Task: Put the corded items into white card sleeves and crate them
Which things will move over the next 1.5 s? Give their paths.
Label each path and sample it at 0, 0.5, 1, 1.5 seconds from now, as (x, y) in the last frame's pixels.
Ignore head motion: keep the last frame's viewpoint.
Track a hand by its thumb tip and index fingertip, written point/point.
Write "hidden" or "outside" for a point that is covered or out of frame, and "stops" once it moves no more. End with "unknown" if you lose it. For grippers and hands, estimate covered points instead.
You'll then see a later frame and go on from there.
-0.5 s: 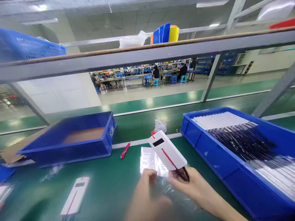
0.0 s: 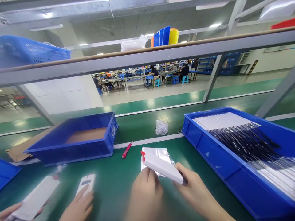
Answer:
white corded device with red stripe: (162, 166) (176, 153) (178, 163) (186, 181)
clear plastic bag: (170, 196) (176, 201) outside outside
left hand: (154, 179)/(157, 180) (170, 185)/(165, 190) (175, 206)/(166, 208) outside
right hand: (172, 179)/(176, 182) (172, 179)/(177, 180) (179, 200)/(175, 188) outside/(184, 217)

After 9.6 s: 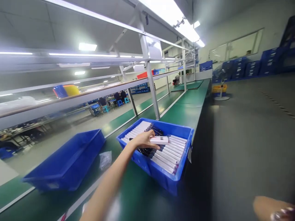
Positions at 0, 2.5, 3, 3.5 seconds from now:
clear plastic bag: hidden hidden (104, 204) outside
left hand: (160, 148)/(156, 138) outside/(89, 217) (110, 191)/(105, 193) outside

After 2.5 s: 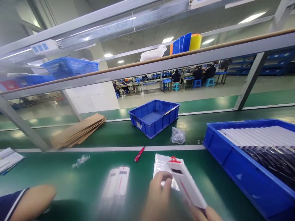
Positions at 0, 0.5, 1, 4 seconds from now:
white corded device with red stripe: hidden hidden (202, 153) (163, 159)
clear plastic bag: hidden (174, 173) (166, 176) (156, 198)
left hand: (170, 179)/(172, 175) (183, 169)/(177, 166) (159, 165)/(159, 170) (150, 179)/(150, 182)

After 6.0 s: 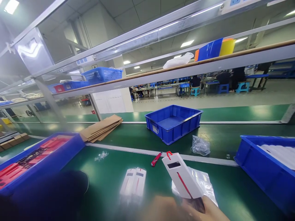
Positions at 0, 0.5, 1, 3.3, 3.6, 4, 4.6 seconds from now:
white corded device with red stripe: hidden hidden (183, 183) (249, 204) (198, 183) (193, 171) (171, 176)
clear plastic bag: hidden hidden (178, 218) outside outside (184, 217) outside

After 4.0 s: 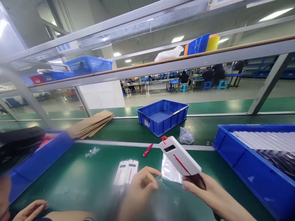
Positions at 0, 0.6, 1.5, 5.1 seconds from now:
white corded device with red stripe: (180, 157) (161, 162) (161, 167) (263, 192)
clear plastic bag: (171, 195) (170, 201) (169, 197) (246, 180)
left hand: (159, 183)/(155, 190) (168, 191)/(166, 196) (175, 191)/(168, 198) (270, 212)/(231, 164)
right hand: (182, 179)/(183, 184) (168, 189)/(168, 186) (171, 198)/(171, 190) outside

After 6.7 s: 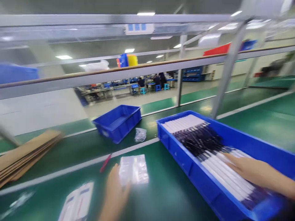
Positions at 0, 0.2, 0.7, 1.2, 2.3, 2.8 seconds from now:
bagged white corded device with red stripe: (83, 201) (79, 202) (70, 205) (79, 211) (287, 162) (267, 149)
bagged white corded device with red stripe: (70, 206) (70, 206) (60, 208) (49, 216) hidden hidden
left hand: (126, 179)/(119, 166) (103, 190)/(92, 182) (68, 207)/(55, 205) (57, 212)/(43, 215) (144, 162)/(146, 158) unknown

